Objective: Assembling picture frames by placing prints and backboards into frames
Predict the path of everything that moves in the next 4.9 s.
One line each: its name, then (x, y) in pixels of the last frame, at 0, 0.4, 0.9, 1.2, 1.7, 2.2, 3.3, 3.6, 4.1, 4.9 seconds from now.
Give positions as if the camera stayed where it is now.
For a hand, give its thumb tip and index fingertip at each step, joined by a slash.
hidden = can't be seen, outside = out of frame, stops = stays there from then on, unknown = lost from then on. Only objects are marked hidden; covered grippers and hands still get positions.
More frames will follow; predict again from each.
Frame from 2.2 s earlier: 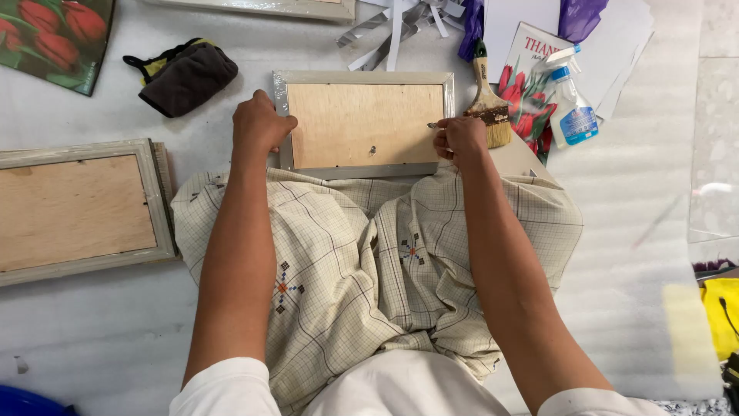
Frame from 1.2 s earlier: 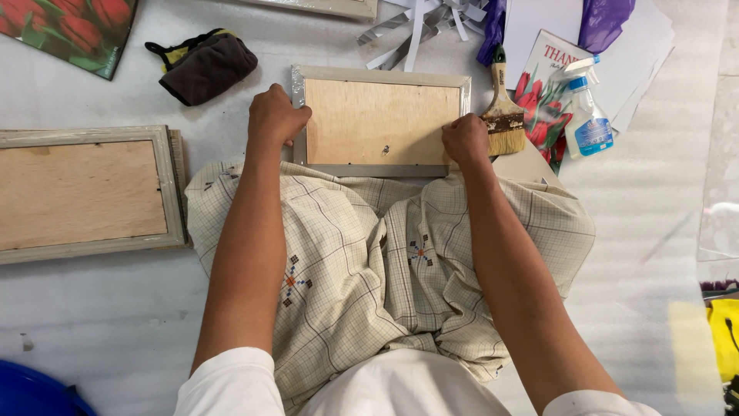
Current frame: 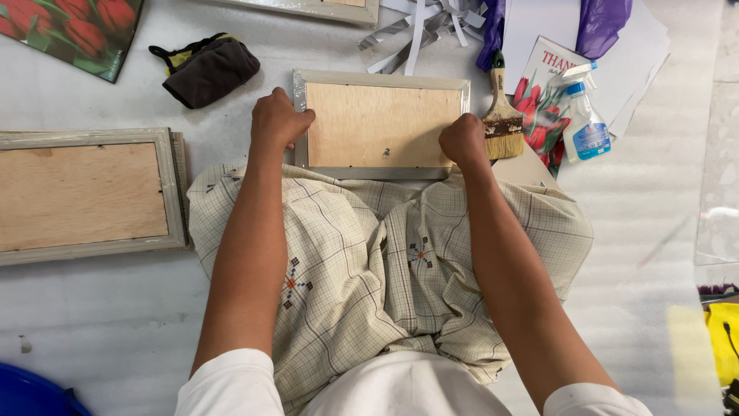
plywood backboard with metal hangers: (383, 126) (381, 126) (386, 123) (384, 119) (388, 116) (391, 115) (344, 115) (367, 134) (387, 102) (398, 93)
left hand: (304, 115)/(289, 112) (306, 116)/(288, 113) (301, 111)/(292, 111) (305, 117)/(291, 106) (306, 115)/(293, 104) (308, 115)/(293, 103) (300, 86)/(292, 73) (325, 98)/(323, 96) (335, 79)/(338, 76) (339, 88)/(340, 56)
right hand: (449, 140)/(457, 140) (446, 123)/(454, 124) (455, 123)/(459, 124) (460, 106)/(458, 112) (461, 101)/(464, 100) (466, 101)/(463, 100) (467, 132)/(484, 105) (434, 141)/(425, 131) (435, 121)/(430, 114) (439, 114)/(438, 105)

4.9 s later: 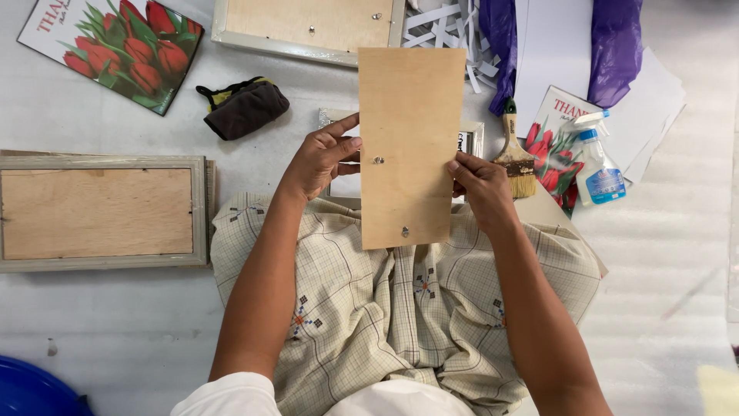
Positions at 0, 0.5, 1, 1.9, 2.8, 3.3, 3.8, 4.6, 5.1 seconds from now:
plywood backboard with metal hangers: (409, 148) (303, 99) (230, 75) (246, 87) stops
clear plastic sheet with black writing: (463, 143) (463, 143) (463, 143) (394, 168) (370, 164) (298, 149) (258, 153) stops
white paper insert sheet: (346, 183) (346, 183) (346, 183) (346, 183) (346, 183) (346, 183) (346, 183) (408, 161) (408, 159)
left hand: (360, 141)/(362, 114) (264, 119)/(256, 105) (228, 114)/(212, 110) (283, 116)/(238, 127) (389, 169)/(376, 163) (310, 143)/(312, 147) (339, 138)/(333, 103) (366, 172)/(368, 144) (360, 167)/(358, 143)
right hand: (452, 162)/(452, 154) (501, 158)/(494, 154) (434, 193)/(457, 193) (423, 190)/(438, 165) (416, 182)/(415, 162) (434, 180)/(460, 173) (431, 185)/(466, 170) (427, 181)/(459, 168) (459, 164)/(458, 164)

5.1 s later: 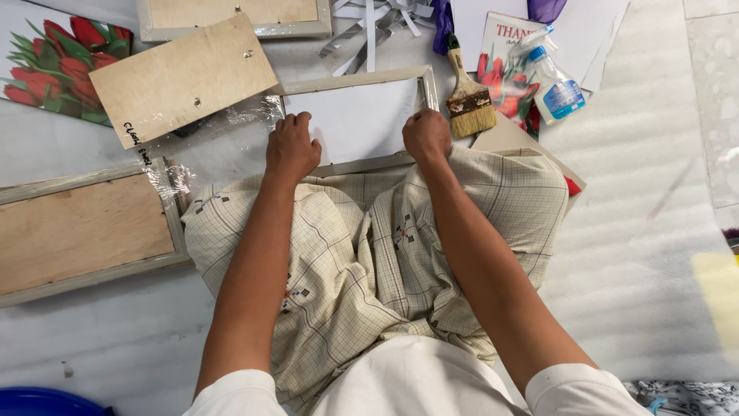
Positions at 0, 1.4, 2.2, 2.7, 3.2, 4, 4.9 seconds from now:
white paper insert sheet: (351, 121) (680, 21) (590, 39) stops
wide wooden paintbrush: (466, 92) (466, 92) (460, 101) (457, 64) (306, 129) (410, 95) (297, 119)
left hand: (315, 143)/(308, 120) (302, 133)/(286, 109) (280, 128)/(264, 110) (282, 141)/(256, 133) (264, 139)/(263, 137) (286, 126)/(276, 129) (262, 110)/(221, 96)
right hand: (413, 121)/(414, 122) (654, 72)/(653, 65) (456, 121)/(474, 95) (455, 86)/(462, 55) (303, 130)/(302, 111) (419, 102)/(417, 90) (298, 111)/(300, 109)

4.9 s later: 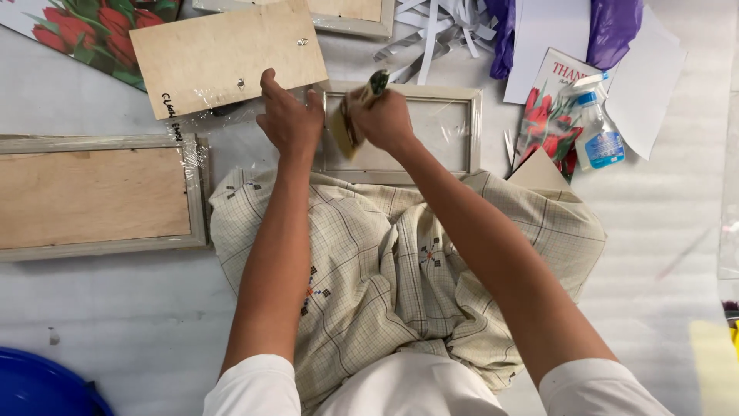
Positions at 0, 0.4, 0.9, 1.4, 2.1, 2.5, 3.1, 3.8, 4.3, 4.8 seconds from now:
wide wooden paintbrush: (356, 113) (482, 95) (472, 125) (459, 97) (475, 119) (473, 125) (363, 107) (411, 101) (452, 119) (455, 112)
left hand: (309, 94)/(273, 72) (310, 89)/(255, 65) (303, 88)/(252, 63) (301, 85)/(245, 62) (310, 79)/(259, 55) (341, 102)/(331, 77) (361, 126)/(342, 95) (411, 119)/(407, 127) (444, 139)/(441, 113) (441, 134)/(453, 96)
right hand: (350, 103)/(351, 101) (477, 91)/(475, 91) (472, 115)/(463, 116) (470, 97)/(457, 87) (470, 122)/(471, 102) (467, 119)/(470, 132) (454, 102)/(459, 73) (602, 33)/(565, 39) (584, 33)/(547, 44) (589, 31)/(552, 43)

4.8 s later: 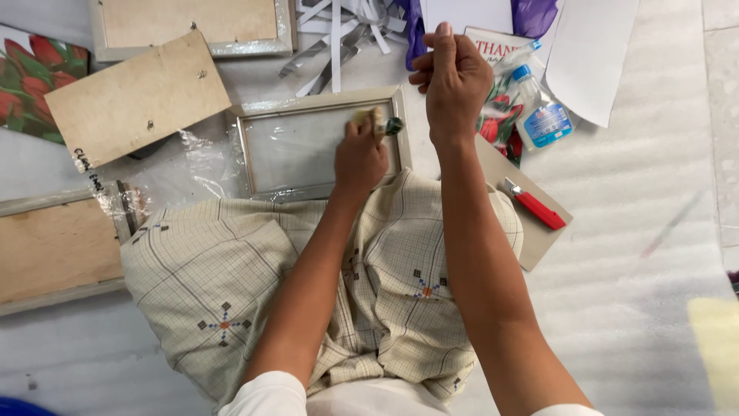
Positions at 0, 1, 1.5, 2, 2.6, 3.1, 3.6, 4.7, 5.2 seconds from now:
wide wooden paintbrush: (374, 122) (370, 123) (384, 109) (341, 152) (311, 149) (291, 112) (321, 146) (427, 124) (407, 97)
left hand: (374, 144)/(373, 106) (345, 196)/(328, 160) (311, 190)/(311, 164) (224, 123)/(209, 110) (226, 121)/(201, 108) (223, 118)/(198, 110) (223, 118)/(200, 110) (238, 120)/(214, 114) (233, 121)/(213, 114)
right hand: (447, 29)/(423, 45) (373, 134)/(386, 123) (380, 121)/(383, 103) (340, 168)/(345, 155) (316, 155)/(305, 146) (285, 113)/(306, 113) (308, 144)/(323, 134) (421, 119)/(429, 119) (406, 106)/(402, 85)

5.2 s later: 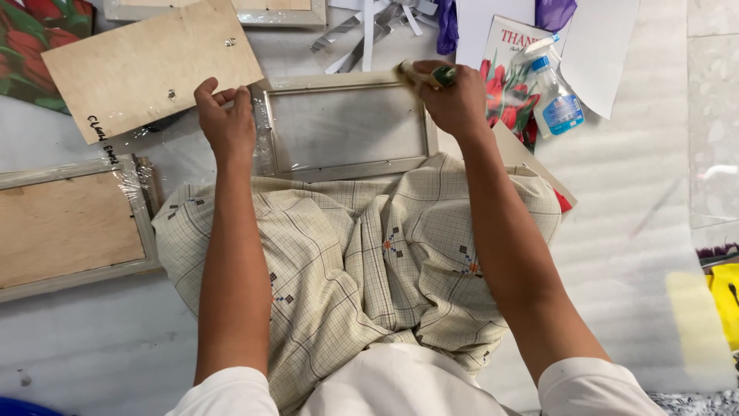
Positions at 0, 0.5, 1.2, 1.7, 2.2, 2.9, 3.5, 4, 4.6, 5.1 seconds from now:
wide wooden paintbrush: (424, 76) (374, 131) (329, 156) (310, 160) (326, 113) (402, 87) (339, 116) (408, 107) (424, 109) (439, 62)
right hand: (422, 84)/(419, 64) (371, 140)/(364, 121) (328, 156)/(316, 164) (320, 182)/(297, 174) (338, 131)/(311, 118) (385, 85)/(398, 82) (338, 122)/(334, 108) (397, 112)/(414, 103) (419, 91)/(442, 118) (435, 65)/(440, 47)

